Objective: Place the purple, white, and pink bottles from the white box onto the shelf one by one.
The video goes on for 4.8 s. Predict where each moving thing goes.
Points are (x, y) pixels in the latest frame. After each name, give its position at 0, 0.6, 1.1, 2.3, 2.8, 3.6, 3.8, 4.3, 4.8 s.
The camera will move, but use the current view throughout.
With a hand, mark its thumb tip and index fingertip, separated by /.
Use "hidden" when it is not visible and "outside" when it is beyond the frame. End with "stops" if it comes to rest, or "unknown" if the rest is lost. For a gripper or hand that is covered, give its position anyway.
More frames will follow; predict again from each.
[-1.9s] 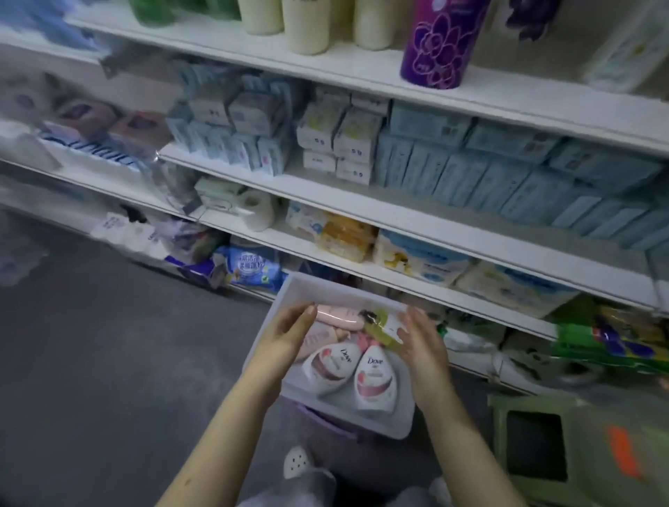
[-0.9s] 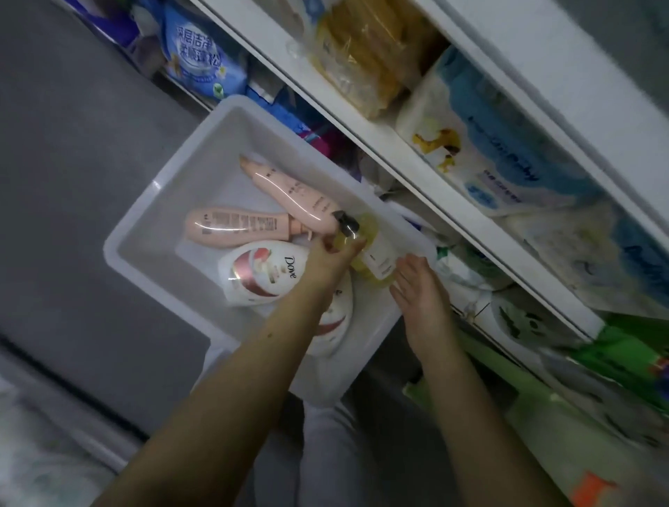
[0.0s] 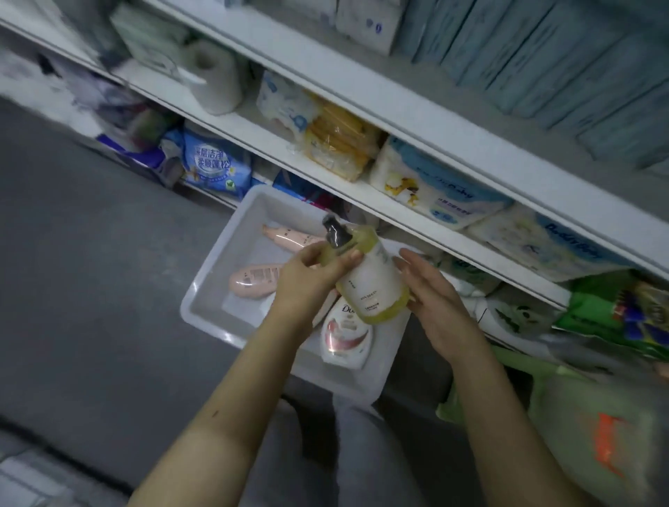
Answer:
yellow pump bottle with white label: (366, 277) outside hidden hidden outside outside outside outside outside

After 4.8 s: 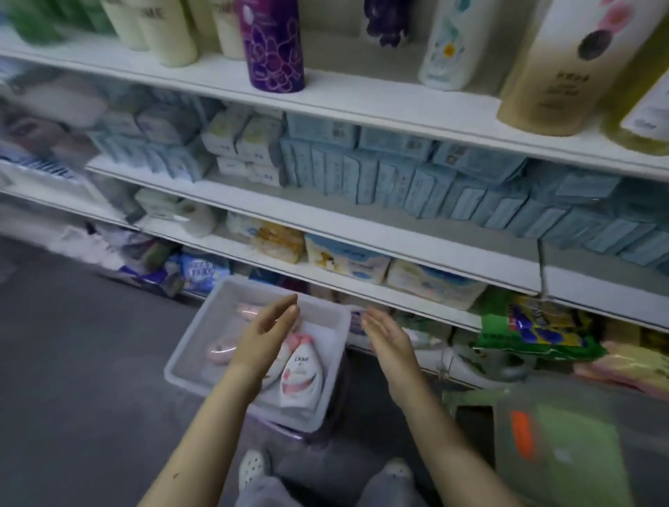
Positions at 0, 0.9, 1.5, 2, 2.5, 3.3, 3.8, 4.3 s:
white Dove bottle with pink pump: (301, 374) (301, 374) (299, 372) (297, 371) (274, 336) (580, 241) outside outside
left hand: (295, 311)/(297, 297) (236, 351)/(240, 352) (285, 362)/(281, 374) (288, 359)/(284, 366) (246, 328)/(255, 331) (563, 244)/(555, 229) outside outside/(662, 67)
right hand: (363, 323)/(362, 312) (287, 356)/(306, 356) (293, 361)/(304, 366) (298, 363)/(297, 366) (268, 337)/(274, 334) (623, 252)/(606, 233) outside outside

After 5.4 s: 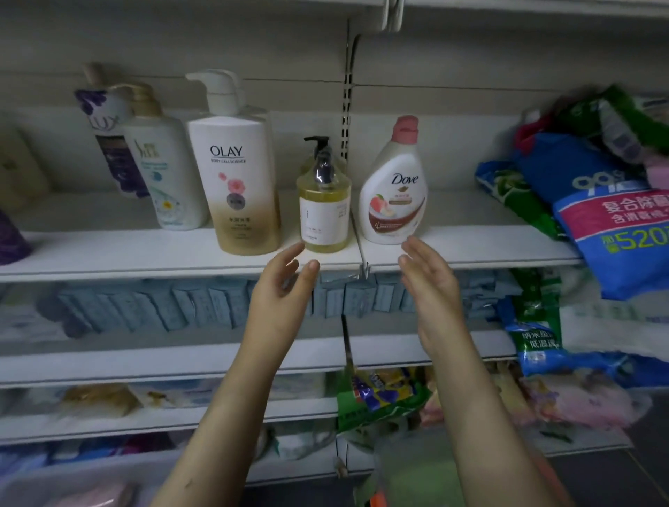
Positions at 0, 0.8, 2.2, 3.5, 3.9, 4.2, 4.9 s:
white Dove bottle with pink pump: outside outside outside outside (233, 420) (354, 368) (433, 227)
left hand: (313, 260)/(307, 239) (41, 487)/(61, 469) outside outside/(32, 494) (209, 441)/(223, 418) (341, 404)/(330, 363) (386, 245)/(373, 204)
right hand: (398, 258)/(407, 235) (158, 462)/(163, 445) outside outside/(90, 464) (253, 424)/(276, 386) (370, 370)/(379, 326) (433, 242)/(449, 210)

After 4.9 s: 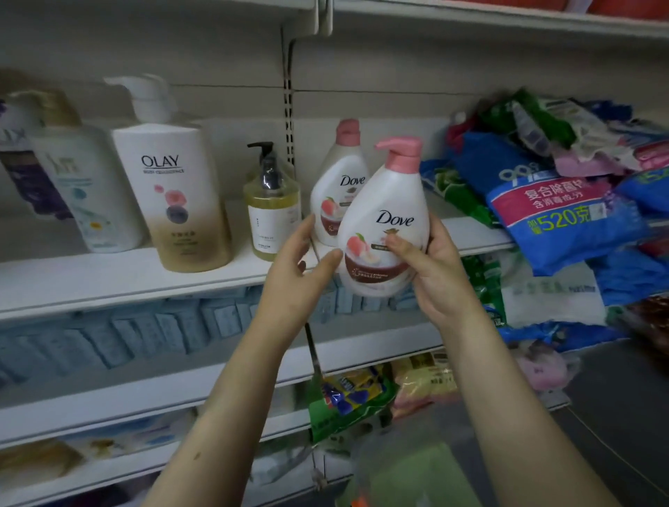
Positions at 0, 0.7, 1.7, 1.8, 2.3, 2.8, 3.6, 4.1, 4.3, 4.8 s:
white Dove bottle with pink pump: (384, 225) (350, 197) stops
left hand: (340, 247)/(324, 207) (301, 233)/(265, 194) (322, 267)/(307, 227) (339, 290)/(331, 258) (311, 406)/(317, 387) outside outside outside outside outside
right hand: (385, 239)/(396, 208) (350, 210)/(359, 184) (399, 254)/(404, 237) (421, 299)/(421, 283) (418, 415)/(417, 398) (113, 499)/(114, 481) outside outside outside outside

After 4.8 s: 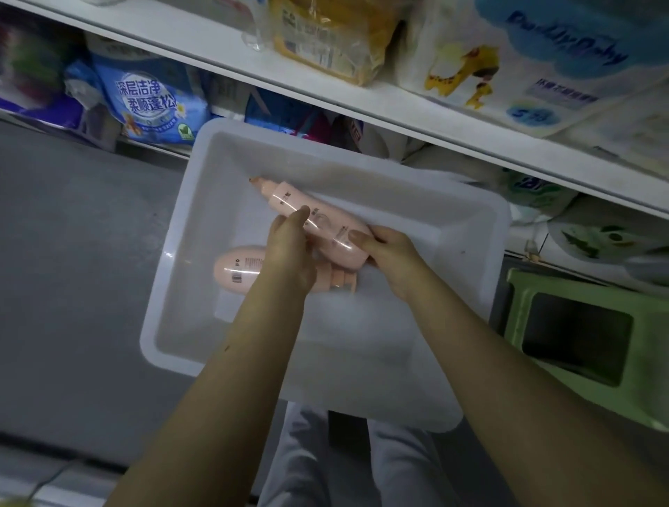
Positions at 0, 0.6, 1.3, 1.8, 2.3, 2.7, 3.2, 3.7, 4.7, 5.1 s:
slim pink pump bottle: (319, 224) (484, 359) hidden hidden hidden hidden hidden hidden hidden hidden
left hand: (310, 212)/(313, 209) (461, 353)/(401, 265) unknown
right hand: (350, 238)/(351, 233) (583, 463)/(525, 380) unknown

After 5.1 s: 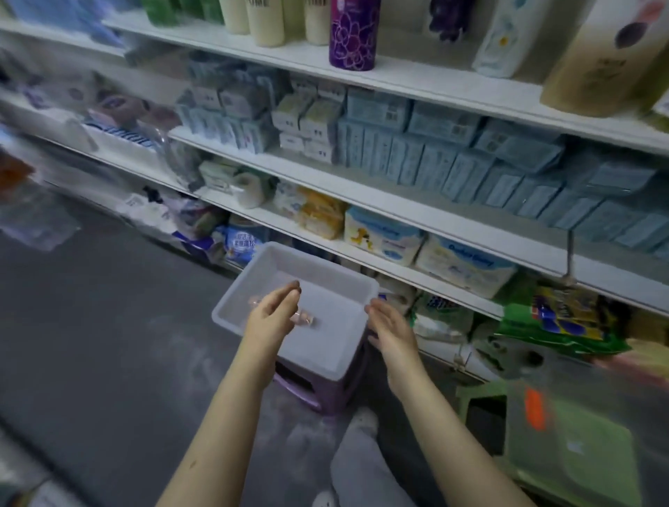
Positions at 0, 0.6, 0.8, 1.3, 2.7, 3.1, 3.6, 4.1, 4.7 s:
slim pink pump bottle: (287, 314) (287, 314) (287, 314) (277, 301) (297, 275) (320, 223) (454, 239) (641, 255) outside
left hand: (295, 290)/(298, 282) (284, 255)/(285, 258) (274, 259)/(275, 263) (267, 279)/(262, 279) (280, 269)/(279, 260) (293, 220)/(302, 220) (419, 237)/(422, 261) (611, 278)/(624, 266) outside
right hand: (367, 308)/(368, 300) (339, 277)/(339, 282) (334, 278)/(334, 285) (304, 292)/(313, 299) (323, 260)/(327, 256) (345, 199)/(358, 190) (484, 208)/(485, 199) outside outside

